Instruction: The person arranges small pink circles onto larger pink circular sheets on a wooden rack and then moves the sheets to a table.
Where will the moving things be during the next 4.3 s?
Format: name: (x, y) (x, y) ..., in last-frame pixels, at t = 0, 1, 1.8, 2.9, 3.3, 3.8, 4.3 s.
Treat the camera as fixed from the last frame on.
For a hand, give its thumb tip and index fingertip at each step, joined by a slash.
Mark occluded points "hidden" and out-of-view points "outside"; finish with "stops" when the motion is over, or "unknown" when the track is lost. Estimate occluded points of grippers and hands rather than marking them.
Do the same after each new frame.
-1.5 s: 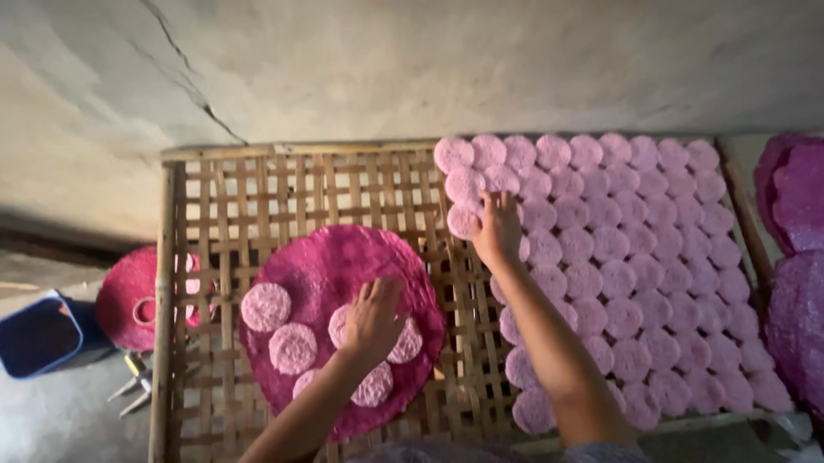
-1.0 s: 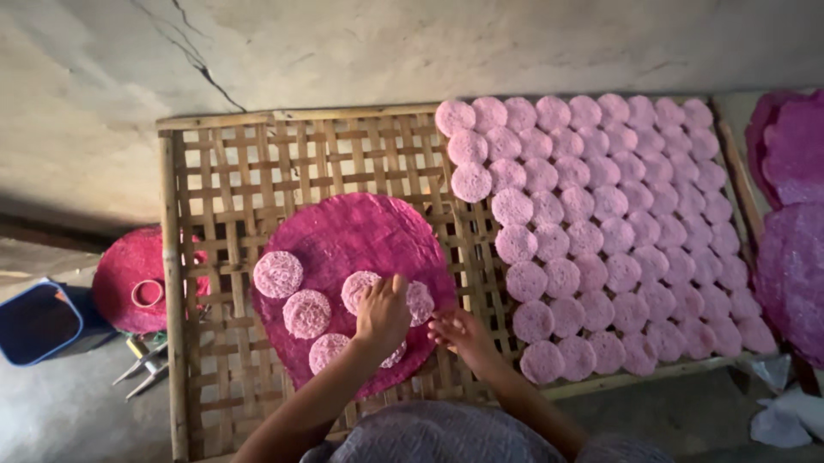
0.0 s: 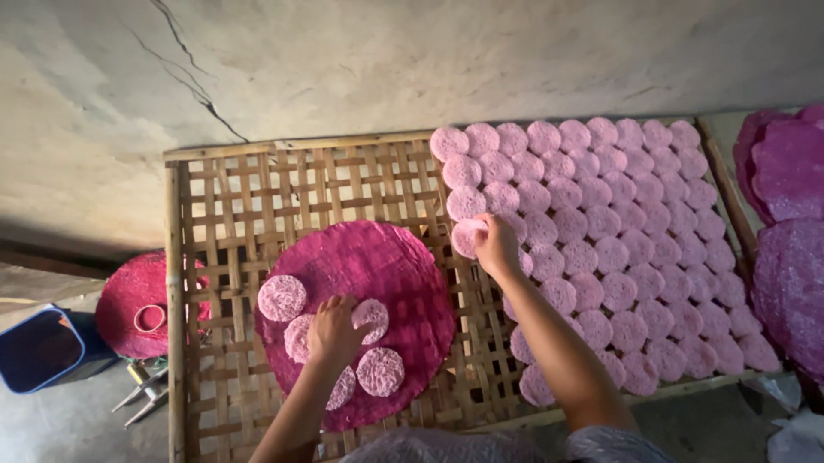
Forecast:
small pink disc: (369, 319) (481, 263) (477, 269) stops
small pink disc: (380, 372) (380, 372) (453, 358) (486, 316) stops
small pink disc: (339, 387) (339, 387) (339, 387) (453, 371) (501, 358) (493, 363) (493, 363)
small pink disc: (300, 338) (300, 338) (300, 338) (300, 338) (332, 331) (359, 353) (476, 388)
round magenta sheet: (357, 319) (357, 319) (357, 319) (357, 319) (357, 319) (383, 318) (399, 336)
left hand: (372, 327)/(354, 302) (382, 367)/(378, 331) (413, 371)/(401, 353) (381, 367)/(365, 347) (334, 346)/(309, 310) (353, 356)/(350, 349) (329, 355)/(308, 331)
right hand: (476, 230)/(476, 218) (487, 256)/(489, 245) (461, 348)/(449, 343) (448, 358)/(446, 343) (494, 336)/(500, 314) (403, 371)/(393, 363) (483, 379)/(487, 366)

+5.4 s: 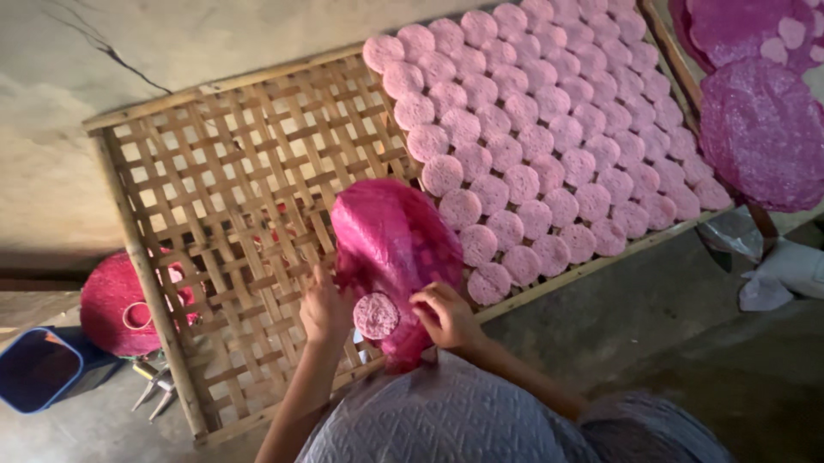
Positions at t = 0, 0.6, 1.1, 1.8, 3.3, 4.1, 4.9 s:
small pink disc: (376, 315) (301, 293) (375, 79) (354, 9) stops
round magenta sheet: (393, 264) (316, 245) (239, 241) (222, 243) (644, 183) (806, 190) outside
round purple-pink sheet: (765, 132) (765, 132) (765, 132) (765, 132) (789, 201) outside outside
left hand: (349, 289)/(327, 275) (271, 285)/(268, 272) (182, 309)/(166, 314) (236, 271)/(179, 256) (676, 218)/(673, 185) (722, 171)/(713, 152) outside
right hand: (416, 310)/(415, 300) (324, 311)/(313, 295) (377, 82)/(375, 77) (332, 84)/(331, 69) (754, 205)/(778, 212) outside outside

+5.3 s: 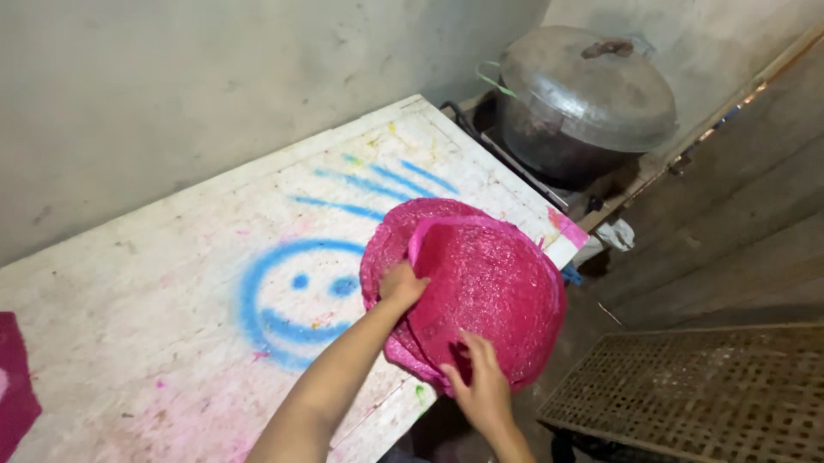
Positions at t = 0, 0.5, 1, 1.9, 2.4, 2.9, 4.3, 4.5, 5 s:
round magenta sheet: (483, 298) (477, 296) (486, 296) (300, 231) (298, 245) stops
round purple-pink sheet: (483, 304) (477, 297) (486, 298) (297, 238) hidden hidden hidden hidden hidden
stack of dark pink sheets: (444, 286) (444, 286) (481, 300) (304, 238) (299, 243) stops
left hand: (431, 281)/(411, 266) (429, 273)/(406, 236) (424, 270)/(418, 262) (215, 244)/(189, 233) outside outside outside outside outside
right hand: (445, 368)/(464, 334) (537, 332)/(563, 345) (527, 328)/(540, 321) (350, 236)/(374, 220) (110, 326)/(98, 310) outside outside outside outside

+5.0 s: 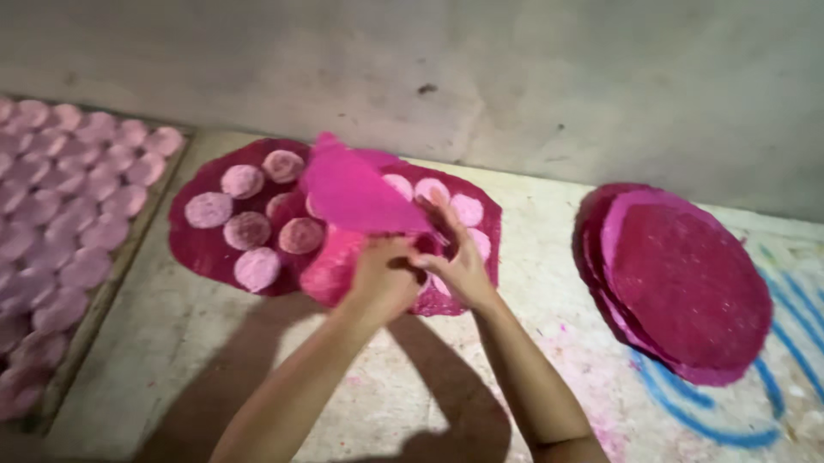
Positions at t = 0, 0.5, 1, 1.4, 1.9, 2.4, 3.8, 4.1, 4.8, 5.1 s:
bright magenta sheet: (360, 206) (695, 271) (624, 269) (624, 269) (624, 269) (624, 269) hidden hidden hidden hidden
dark red round sheet: (453, 231) (453, 231) (427, 249) (364, 224) (307, 182) (281, 195) outside outside outside outside
magenta sheet with discs: (373, 176) (373, 176) (329, 217) hidden hidden hidden hidden hidden hidden hidden
maroon sheet with discs: (247, 216) (247, 216) (247, 216) (247, 216) (247, 216) (278, 208) hidden hidden hidden hidden
small pink disc: (221, 296) (187, 308) stops
small pink disc: hidden hidden hidden hidden hidden (125, 221) (125, 221) (125, 221) (125, 221) outside
left hand: (420, 272)/(420, 267) (362, 237)/(345, 212) (384, 208)/(372, 200) (306, 191)/(298, 179) (247, 157)/(244, 154) (220, 197)/(196, 191) outside outside outside outside
right hand: (427, 255)/(436, 206) (782, 280)/(811, 311) (487, 258)/(497, 257) (437, 222)/(447, 221) (401, 176)/(400, 179) (362, 192)/(371, 196) outside outside outside outside

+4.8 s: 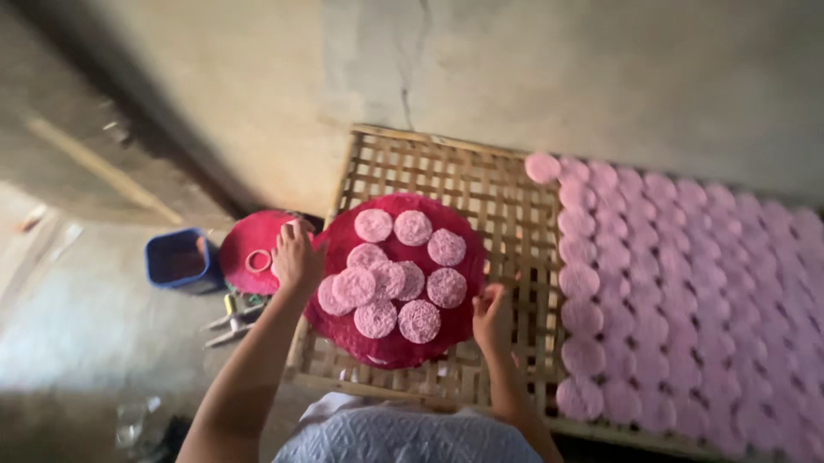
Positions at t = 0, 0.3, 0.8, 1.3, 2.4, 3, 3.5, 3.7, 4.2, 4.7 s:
small pink disc: (386, 278) (386, 278) (386, 278) (386, 278) (386, 278) (386, 278) (400, 261) (403, 264) (477, 277) (537, 270)
small pink disc: (447, 247) (416, 231) (484, 203) (523, 190) (548, 156) stops
small pink disc: (412, 228) (412, 228) (382, 219) (484, 172) (548, 192) stops
small pink disc: (445, 287) (445, 287) (445, 287) (445, 287) (445, 287) (514, 246) (542, 221) (549, 216) stops
left hand: (324, 244)/(312, 231) (377, 232)/(368, 212) (376, 228)/(370, 220) (474, 202)/(466, 196) (455, 283)/(459, 258) (484, 257)/(483, 244) (386, 276)/(393, 254) (394, 287)/(395, 268) (455, 310)/(450, 285) (388, 309)/(388, 296)
right hand: (471, 295)/(484, 288) (413, 263)/(418, 250) (493, 214)/(498, 208) (515, 208)/(526, 205) (507, 273)/(513, 265) (514, 265)/(518, 256) (539, 250)/(556, 225) (488, 264)/(491, 254) (476, 307)/(474, 294) (538, 295)/(552, 275)

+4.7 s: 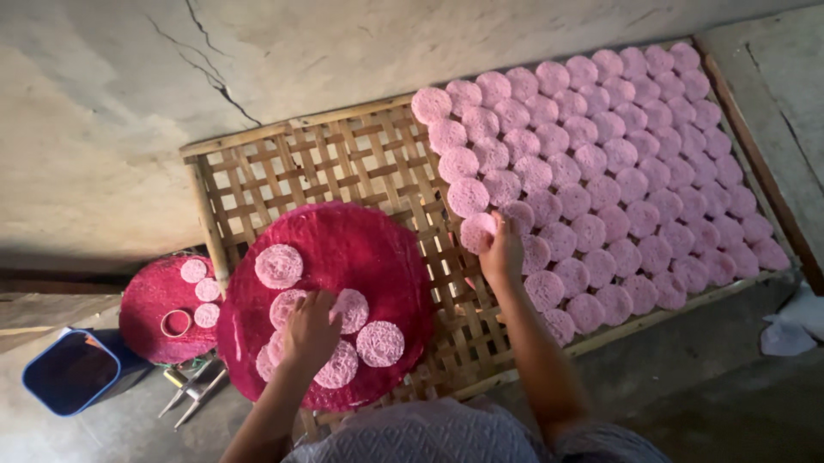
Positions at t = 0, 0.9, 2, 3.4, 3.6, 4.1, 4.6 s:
small pink disc: (479, 233) (491, 210) (491, 210) (491, 210) (491, 210) hidden hidden
small pink disc: (304, 319) (304, 319) (304, 319) (304, 319) (304, 319) (308, 273) (310, 241)
small pink disc: (349, 310) (505, 250) (497, 234) (497, 234) (497, 234) hidden hidden
small pink disc: (380, 343) (403, 327) (517, 269) (508, 269) (508, 269) hidden hidden
small pink disc: (278, 266) (278, 266) (311, 240) (521, 304) (521, 304) hidden hidden
small pink disc: (336, 364) (336, 364) (336, 364) (362, 339) (397, 322) (412, 87) (414, 67)
left hand: (338, 315)/(332, 301) (392, 329)/(385, 311) (294, 245)/(280, 241) (361, 345)/(363, 329) (417, 334)/(404, 314) (297, 256)/(279, 237) (304, 257)/(293, 251)
right hand: (485, 232)/(495, 208) (508, 248)/(515, 236) (520, 270)/(528, 254) (458, 318)/(460, 312) (421, 311)/(403, 318) (414, 85)/(417, 71) (420, 68)/(423, 42)

